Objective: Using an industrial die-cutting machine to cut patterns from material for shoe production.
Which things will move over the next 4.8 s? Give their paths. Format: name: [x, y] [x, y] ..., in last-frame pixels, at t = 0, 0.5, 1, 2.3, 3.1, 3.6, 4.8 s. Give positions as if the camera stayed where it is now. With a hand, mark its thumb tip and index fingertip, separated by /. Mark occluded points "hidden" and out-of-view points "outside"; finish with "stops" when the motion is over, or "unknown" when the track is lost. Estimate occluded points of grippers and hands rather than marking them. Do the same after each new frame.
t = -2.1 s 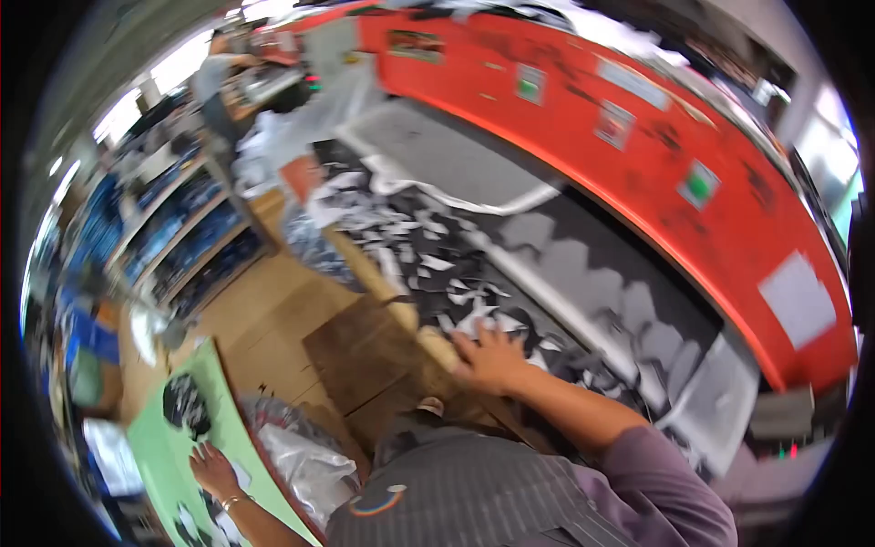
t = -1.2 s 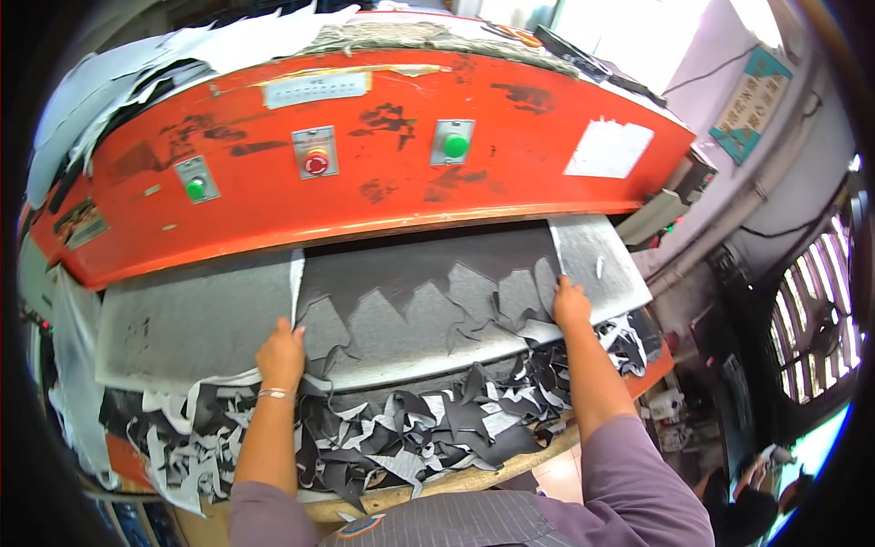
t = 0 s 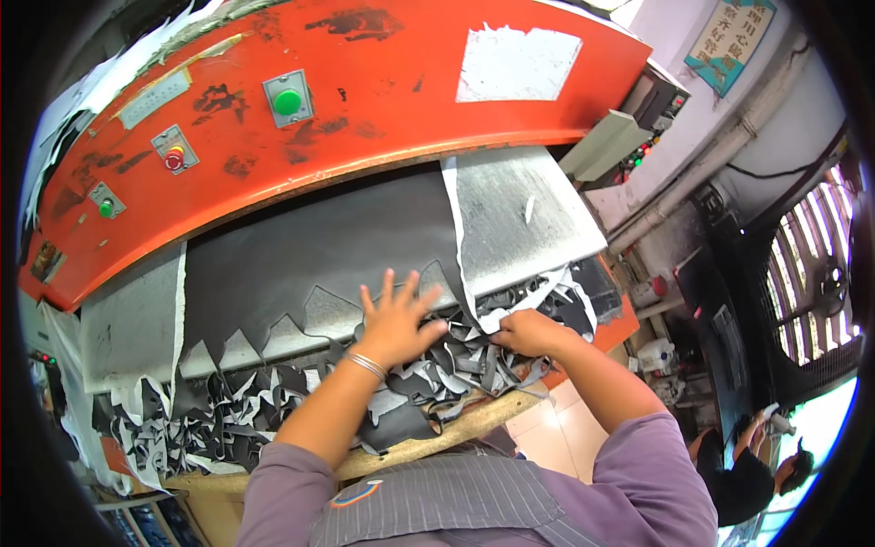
metal cutting die: hidden [471, 238] [403, 224] [438, 205] hidden hidden [507, 270]
left hand: [441, 328]/[434, 290] [454, 385]/[452, 346] [425, 347]/[421, 317] [426, 260]/[393, 210] [95, 335]/[73, 334] [354, 472]/[351, 467] [473, 266]/[470, 258]
right hand: [493, 338]/[503, 336] [487, 213]/[462, 211] [407, 218]/[391, 214] [457, 243]/[464, 207] [241, 252]/[276, 209] [431, 466]/[431, 438] [510, 285]/[504, 248]

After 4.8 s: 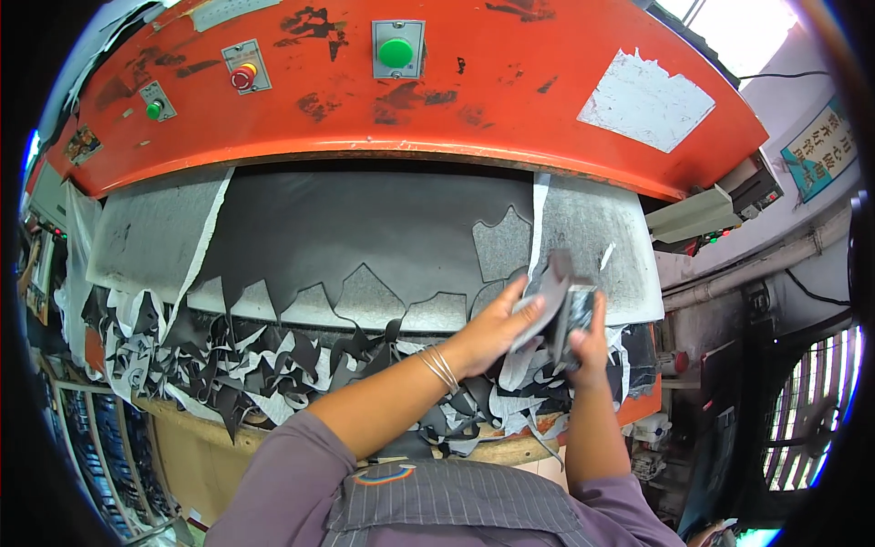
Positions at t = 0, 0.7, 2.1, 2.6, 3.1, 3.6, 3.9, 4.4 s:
metal cutting die: [577, 321] [437, 251] [440, 247] [434, 261] [427, 278] [420, 295] [440, 249] [477, 361]
black leather sheet with white edges: [369, 230] [369, 230] [327, 253] [319, 231] stops
sliding cutting table with wooden handle bar: [383, 325] [383, 325] [385, 325] [274, 392] [322, 338] [353, 315] [361, 320] [361, 320]
cut leather piece: [535, 317] [365, 389] stops
left hand: [540, 300]/[532, 284] [425, 313]/[385, 241] [425, 295]/[396, 215] [101, 259]/[77, 254] [340, 476]/[334, 464] [342, 470]/[333, 455] [398, 349]/[406, 338] [461, 351]/[450, 310]
right hand: [572, 336]/[573, 288] [427, 275]/[451, 235] [449, 287]/[476, 244] [332, 254]/[397, 201] [399, 491]/[414, 464] [399, 441]/[421, 406] [417, 279]/[455, 240] [473, 387]/[482, 319]

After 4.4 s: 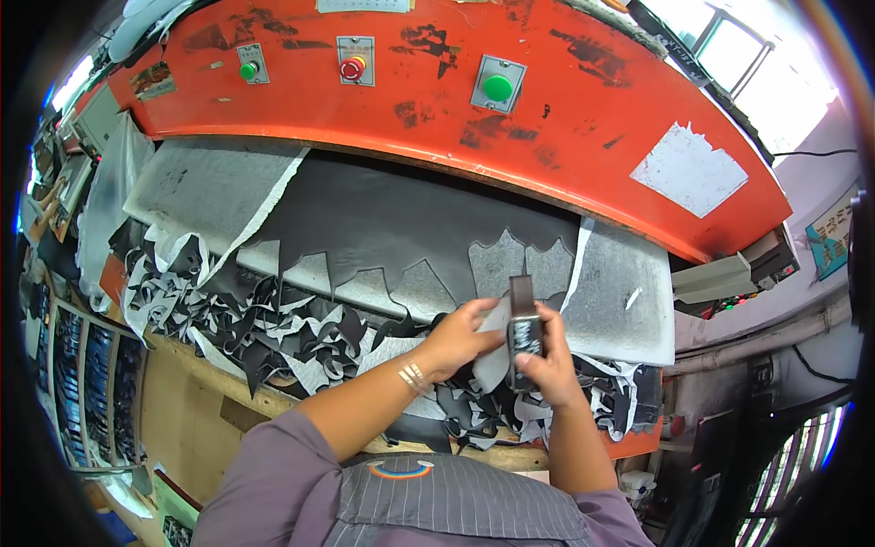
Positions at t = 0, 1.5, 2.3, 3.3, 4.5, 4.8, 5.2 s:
metal cutting die: [524, 335] [447, 223] [457, 212] [427, 216] [467, 214] stops
cut leather piece: [492, 349] [405, 370] stops
left hand: [503, 336]/[497, 303] [404, 259]/[400, 214] [402, 254]/[399, 202] [376, 249]/[361, 204] [436, 277]/[410, 230] [413, 249]/[395, 201] [410, 249]/[394, 201]
right hand: [516, 359]/[529, 307] [440, 276]/[484, 233] [442, 267]/[485, 222] [453, 217]/[459, 216] [475, 228]/[472, 193] stops

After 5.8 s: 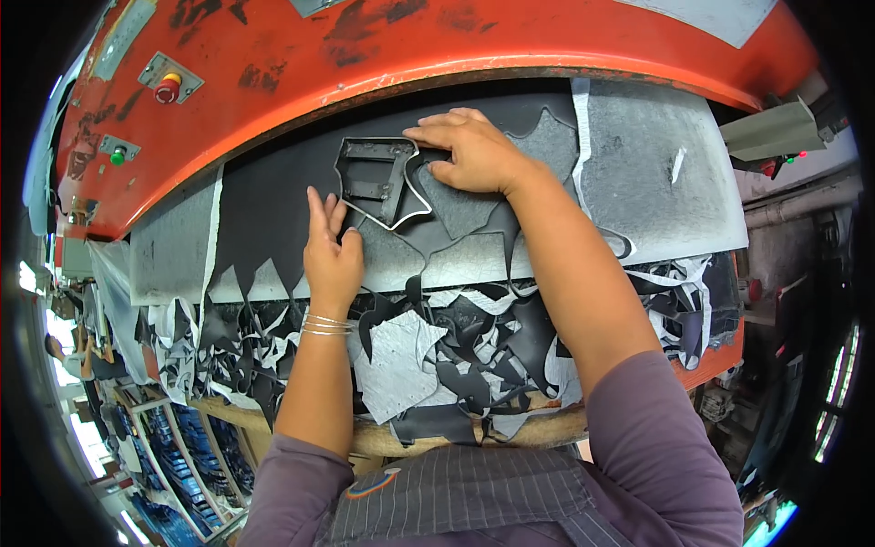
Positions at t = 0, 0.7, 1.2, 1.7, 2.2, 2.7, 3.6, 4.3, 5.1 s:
metal cutting die: [380, 181] [363, 185] [311, 287] [341, 245] [362, 217] [377, 197] [475, 320] [316, 223] [319, 201]
sliding cutting table with wooden handle bar: [424, 287] [424, 287] [424, 287] [424, 287] [389, 272] [379, 285] stops
cut leather piece: hidden hidden hidden hidden hidden hidden [426, 308] [425, 403] [425, 403]
left hand: [346, 232]/[308, 186] [354, 235]/[317, 189] [162, 246]/[170, 235] [251, 385]/[257, 387] [381, 450]/[376, 442] [364, 348]/[380, 332] [434, 337]/[438, 312] [295, 338]/[291, 291] [313, 260]/[280, 192]
right hand: [435, 165]/[410, 134] [424, 171]/[414, 137] [310, 200]/[347, 132] [401, 436]/[421, 412] [467, 454]/[463, 442] [359, 252]/[369, 181] [462, 310]/[462, 287] [341, 255]/[332, 246] [347, 230]/[364, 162]

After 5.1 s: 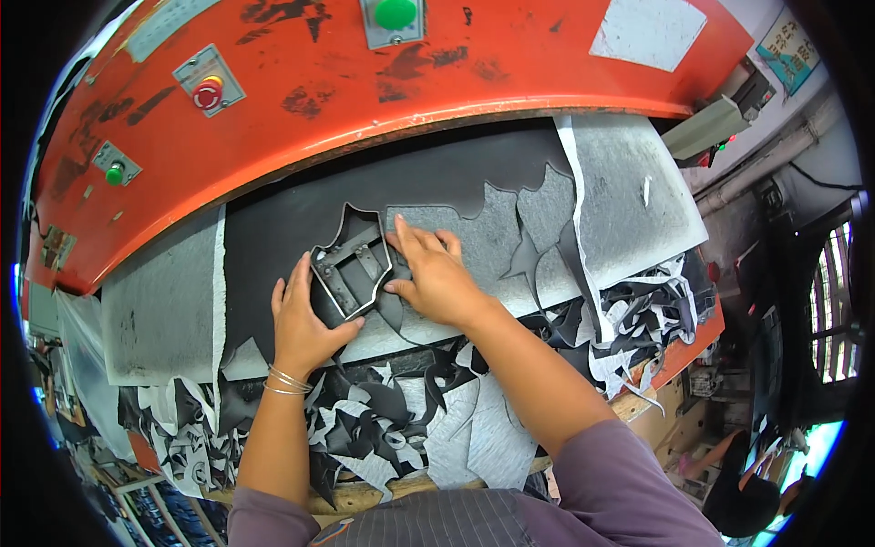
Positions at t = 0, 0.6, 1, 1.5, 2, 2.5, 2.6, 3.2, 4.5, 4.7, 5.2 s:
metal cutting die: [351, 263] [351, 261] [350, 265] [367, 313] [367, 313] [367, 313] [367, 313] [429, 285] [308, 306] [321, 299] [300, 282]
sliding cutting table with wooden handle bar: [410, 342] [410, 342] [405, 347] [339, 450] [344, 419] [347, 387] [339, 384] [355, 367] stops
cut leather piece: hidden hidden hidden hidden hidden hidden hidden [393, 307] [405, 452] stops
left hand: [355, 326]/[306, 256] [358, 322]/[306, 252] [358, 327]/[303, 258] [120, 344]/[129, 339] [391, 512]/[385, 505] [398, 512]/[391, 504] [394, 511]/[389, 503] [348, 327]/[350, 296] [335, 420]/[310, 387] [331, 380]/[285, 348] [304, 346]/[272, 320]
right hand: [391, 290]/[404, 217] [407, 279]/[408, 214] [407, 284]/[407, 218] [447, 193]/[493, 148] [420, 522]/[416, 504] [435, 513]/[431, 495] [406, 498]/[408, 465] [394, 279]/[399, 229] [359, 355]/[326, 352] [358, 357]/[325, 272] [326, 278]/[299, 241]

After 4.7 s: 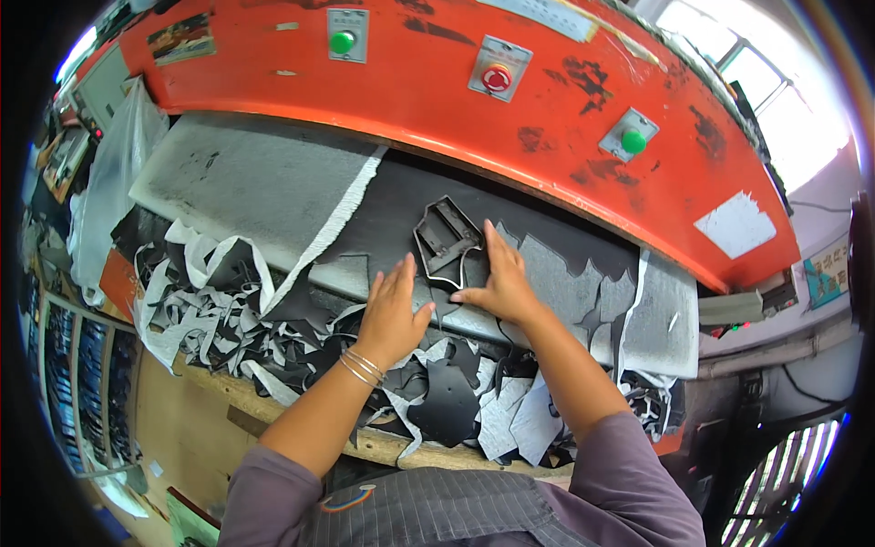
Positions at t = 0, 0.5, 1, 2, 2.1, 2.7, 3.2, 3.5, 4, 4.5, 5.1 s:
metal cutting die: [448, 242] [433, 221] [430, 223] [430, 230] [430, 230] [430, 248] [428, 246] [427, 246] [423, 234] stops
left hand: [428, 305]/[406, 257] [417, 267]/[409, 230] [405, 264]/[386, 217] [404, 267]/[379, 221] [406, 268]/[381, 221] [374, 262]/[373, 229] [384, 286]/[375, 246] [391, 284]/[377, 253] [389, 272]/[367, 229] [392, 275]/[366, 228] [389, 274]/[357, 224]
right hand: [456, 301]/[481, 224] [463, 230]/[460, 192] [462, 229]/[458, 193] [465, 234]/[460, 203] [467, 234]/[462, 204] [439, 213]/[419, 199] [457, 229]/[462, 216] [439, 289]/[479, 221] [444, 280]/[483, 204] stops

